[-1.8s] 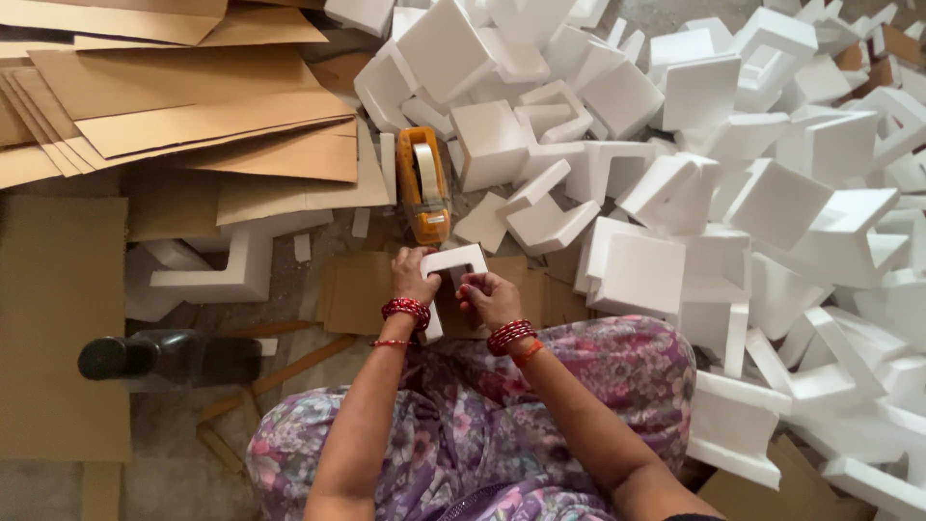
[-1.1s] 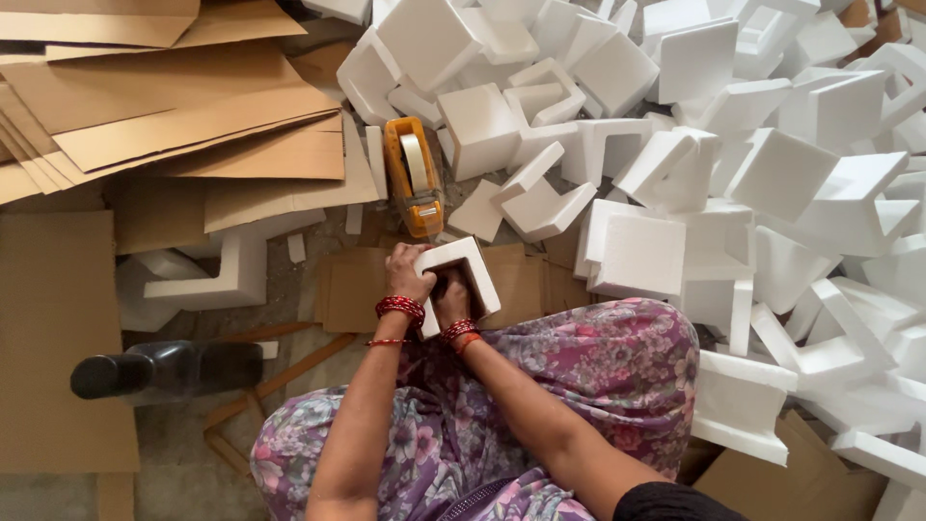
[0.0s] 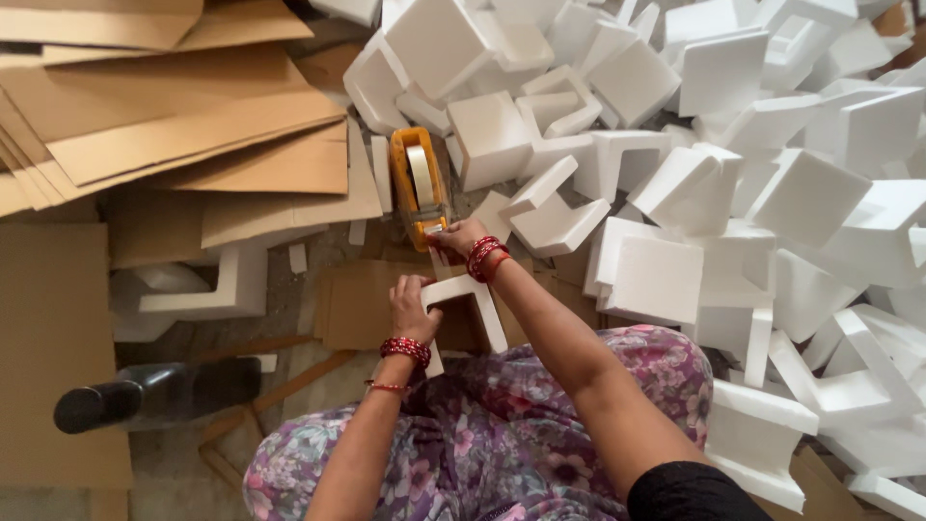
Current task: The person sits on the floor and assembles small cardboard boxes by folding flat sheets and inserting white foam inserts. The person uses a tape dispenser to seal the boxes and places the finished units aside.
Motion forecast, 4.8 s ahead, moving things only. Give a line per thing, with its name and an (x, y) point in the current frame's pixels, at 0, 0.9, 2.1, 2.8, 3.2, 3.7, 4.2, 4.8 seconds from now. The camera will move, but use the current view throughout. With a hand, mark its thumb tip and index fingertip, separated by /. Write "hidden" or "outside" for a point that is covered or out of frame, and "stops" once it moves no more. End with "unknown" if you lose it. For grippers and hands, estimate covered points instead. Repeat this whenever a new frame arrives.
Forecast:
foam insert wrapped in cardboard: (463, 321) (467, 366) (527, 333) hidden hidden hidden hidden hidden
long tan cardboard strip: (379, 307) (379, 307) (379, 307) (379, 307) (421, 304) (408, 304) (417, 309) (421, 307)
white U-shaped foam insert: (655, 279) (655, 279) (655, 279) (618, 269) (619, 260) (550, 225) (455, 455) (647, 210)
white foam insert with square face: (605, 260) (605, 260) (605, 260) (605, 260) (573, 257) (614, 260) stops
left hand: (435, 311)/(428, 284) (453, 391)/(455, 376) (413, 359)/(405, 350) (336, 310)/(323, 290) (341, 314)/(316, 293) (339, 310)/(314, 297) (353, 298)/(341, 301) (334, 310)/(307, 289)
right hand: (430, 234)/(435, 243) (466, 287)/(477, 263) (554, 319)/(558, 306) (571, 285)/(609, 234) (657, 259)/(649, 213) (604, 223)/(614, 183) (497, 349)/(480, 328) (729, 242)/(756, 222)

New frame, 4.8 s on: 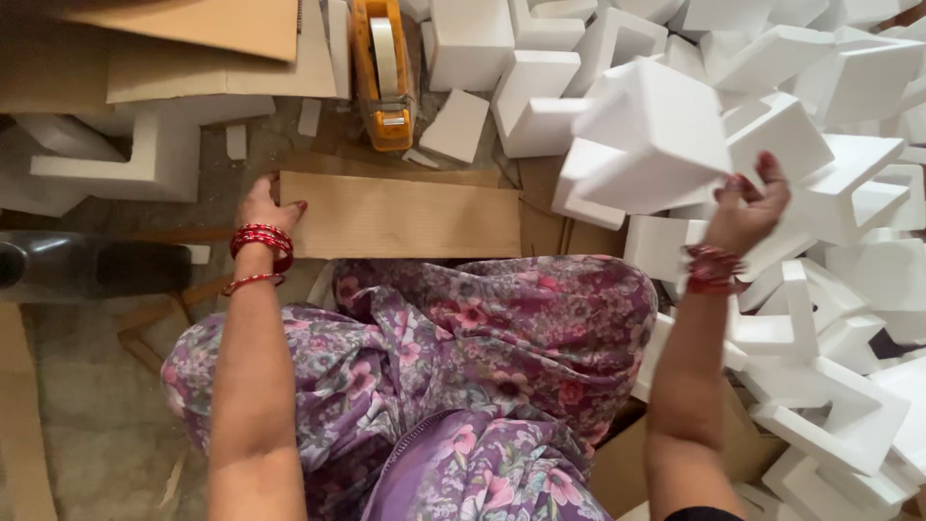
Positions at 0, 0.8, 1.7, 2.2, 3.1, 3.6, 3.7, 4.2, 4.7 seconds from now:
long tan cardboard strip: (399, 217) (399, 227) (359, 217) (417, 213) (464, 203) (478, 208) (478, 208) (465, 202) (406, 246)
white U-shaped foam insert: (651, 137) (494, 150) (434, 198) (424, 201) (414, 204) (412, 208) (410, 211) (405, 211) (403, 204)
left hand: (302, 209)/(273, 183) (300, 217)/(270, 180) (322, 210)/(303, 182) (373, 208)/(365, 177) (397, 227)/(360, 187) (397, 229)/(364, 188) (395, 228)/(361, 185) (396, 230)/(362, 189) (362, 227)/(353, 219)
right hand: (737, 174)/(769, 155) (484, 195)/(514, 161) (375, 205)/(398, 194) (376, 198)/(376, 202) (387, 204)/(383, 208) (513, 222)/(529, 216) (511, 216)/(531, 212) (436, 219)/(459, 198) (457, 203)/(439, 162)

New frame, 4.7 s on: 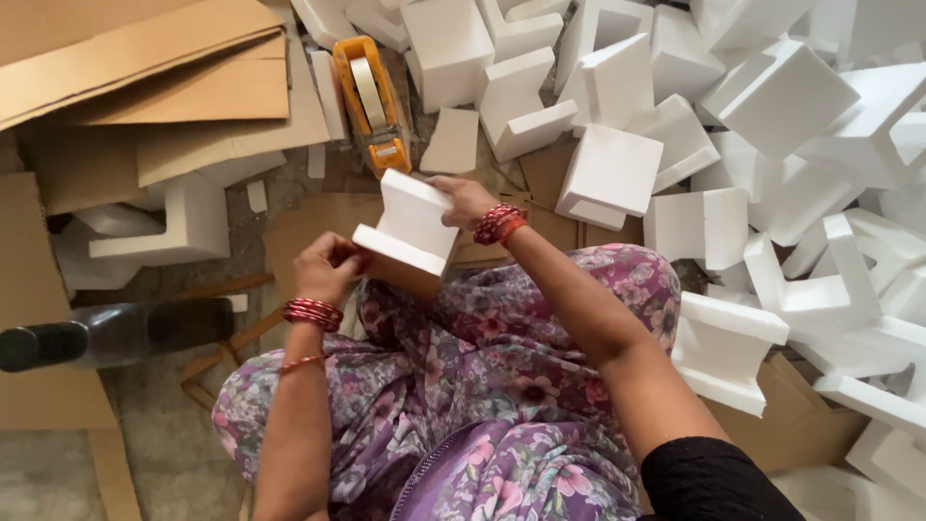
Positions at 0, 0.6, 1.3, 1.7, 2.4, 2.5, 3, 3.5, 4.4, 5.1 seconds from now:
long tan cardboard strip: (405, 268) (443, 313) (451, 316) (453, 325) (452, 309) (451, 308) (444, 314) (427, 284) (438, 285) (447, 287)
white U-shaped foam insert: (409, 224) (421, 257) (420, 254) (428, 258) (436, 242) (435, 241) (433, 245) (428, 242) (435, 237) (438, 243)
white foam insert with square face: (609, 175) (609, 175) (609, 175) (609, 175) (609, 175) (609, 175) (609, 175) (609, 175) (615, 169) (605, 94)
left hand: (363, 257)/(355, 250) (407, 261)/(378, 194) (396, 243)/(376, 224) (402, 249)/(380, 230) (402, 224)/(416, 195) (394, 222)/(411, 196) (391, 224)/(408, 198) (414, 235)/(410, 202) (428, 293)/(429, 208) (425, 299)/(427, 213)
right hand: (451, 218)/(428, 181) (433, 221)/(398, 206) (446, 248)/(449, 197) (440, 236)/(446, 208) (442, 223)/(449, 195) (463, 226)/(469, 193) (483, 337)/(469, 334) (450, 271)/(442, 264) (638, 188)/(616, 150) (601, 219)/(595, 171)

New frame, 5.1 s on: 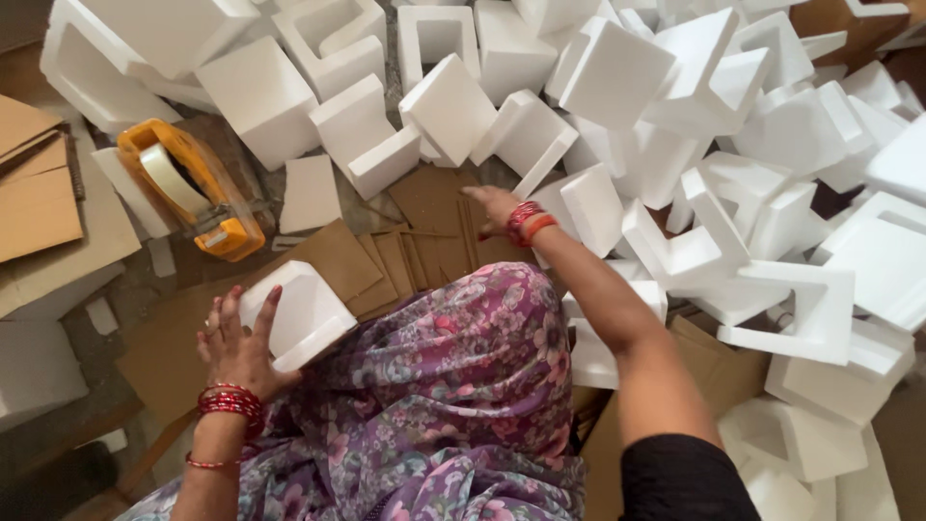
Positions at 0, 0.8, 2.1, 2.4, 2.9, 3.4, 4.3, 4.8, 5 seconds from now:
long tan cardboard strip: (321, 359) hidden hidden hidden (321, 364) (324, 372) (201, 292) stops
white U-shaped foam insert: (299, 314) (296, 314) (262, 336) (245, 352) (259, 335) (262, 331) (167, 433) stops
white foam insert with square face: (450, 110) (482, 192) stops
orange-brown cardboard sheets: hidden (465, 140) (406, 235) (422, 180) (421, 206) (422, 231) (362, 364) (361, 414) (354, 424)
left hand: (300, 377)/(276, 288) (305, 375)/(282, 288) (316, 373)/(285, 289) (320, 374)/(290, 299) (312, 375)/(290, 305) (325, 383)/(294, 300) (330, 368)/(327, 346) (333, 386)/(292, 352) (323, 382)/(280, 358)
right hand: (483, 233)/(466, 187) (572, 170)/(581, 167) (435, 249)/(427, 210) (436, 178)/(435, 163) (456, 196)/(445, 175) (434, 234)/(420, 171) (379, 353)/(379, 319) (369, 372)/(377, 316) (366, 385)/(366, 329)

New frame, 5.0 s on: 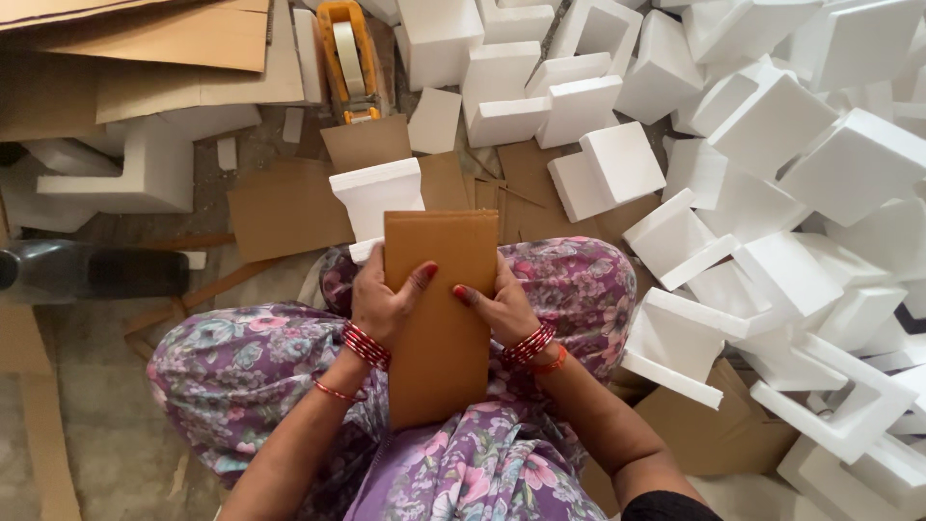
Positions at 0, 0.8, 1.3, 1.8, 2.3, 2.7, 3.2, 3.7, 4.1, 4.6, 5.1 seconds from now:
orange-brown cardboard sheets: (440, 316) (441, 327) (442, 331) (442, 356) (473, 247) (471, 256) (450, 309) (444, 319) (431, 324) (440, 352) (440, 364)
left hand: (437, 262)/(404, 231) (425, 307)/(389, 249) (422, 317)/(425, 290) (424, 313)/(433, 300) (408, 295)/(410, 257) (453, 303)/(445, 301) (400, 287)/(389, 246) (426, 336)/(423, 316) (420, 306)/(425, 297) (421, 307)/(427, 291) (407, 317)/(414, 306)
right hand: (459, 288)/(469, 244) (470, 315)/(466, 294) (471, 316)/(466, 296) (466, 304)/(467, 310) (609, 239)/(667, 202) (494, 303)/(492, 282) (492, 326)/(502, 330) (488, 322)/(485, 302) (462, 301)/(451, 275) (457, 301)/(449, 292) (453, 322)/(453, 295)

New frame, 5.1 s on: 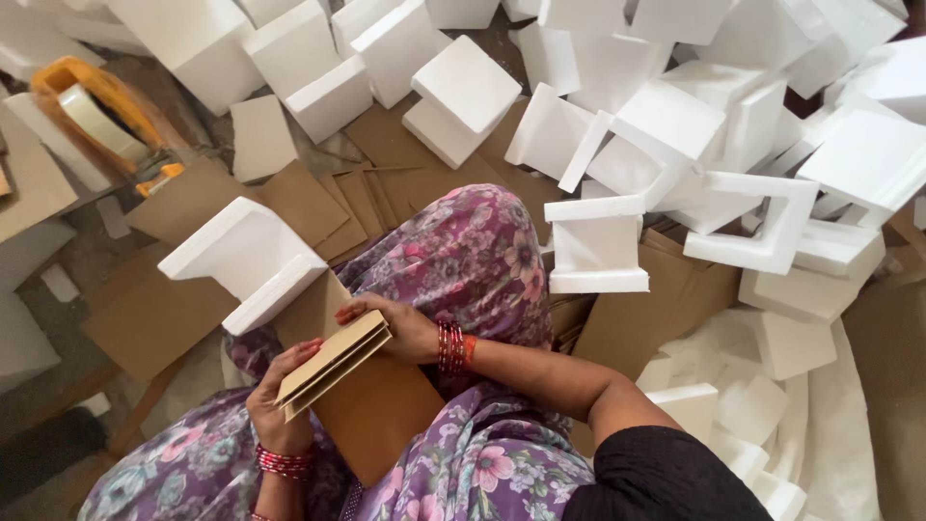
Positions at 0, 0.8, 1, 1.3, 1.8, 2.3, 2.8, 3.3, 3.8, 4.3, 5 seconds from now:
white foam insert with square face: (462, 98) (462, 98) (462, 98) (462, 98) (462, 98) (462, 98) (462, 98) (462, 98) (507, 104) (456, 20) (340, 7)
orange-brown cardboard sheets: (362, 394) (293, 255) (339, 186) (358, 158) (407, 150) stops
white foam channel insert: (596, 246) (628, 274) (605, 255) (605, 255) (605, 255) (583, 233) (844, 152) hidden hidden hidden hidden
stack of tan cardboard strips: (658, 307) (658, 307) (658, 307) (655, 349) (734, 373) (709, 351) stops
loose tan cardboard sheets: hidden hidden hidden hidden hidden (538, 186) (538, 186) (520, 201) (492, 179) (801, 42) (311, 232)
left hand: (307, 366)/(312, 351) (241, 285)/(221, 268) (301, 217)/(276, 201) (343, 185)/(328, 173) (361, 192)/(326, 149) (401, 222)/(392, 184) (388, 259)/(396, 247) (385, 280)/(391, 274) (405, 256)/(401, 242) (441, 212)/(441, 196) (328, 293)/(321, 278)
right hand: (362, 343)/(348, 318) (577, 243)/(579, 214) (685, 293)/(701, 278) (617, 339)/(689, 314) (757, 352)/(796, 341) (580, 204)/(594, 153) (561, 188)/(576, 153) (472, 209)/(489, 170) (510, 179)/(519, 168) (805, 62)/(817, 46) (485, 131)/(488, 131)

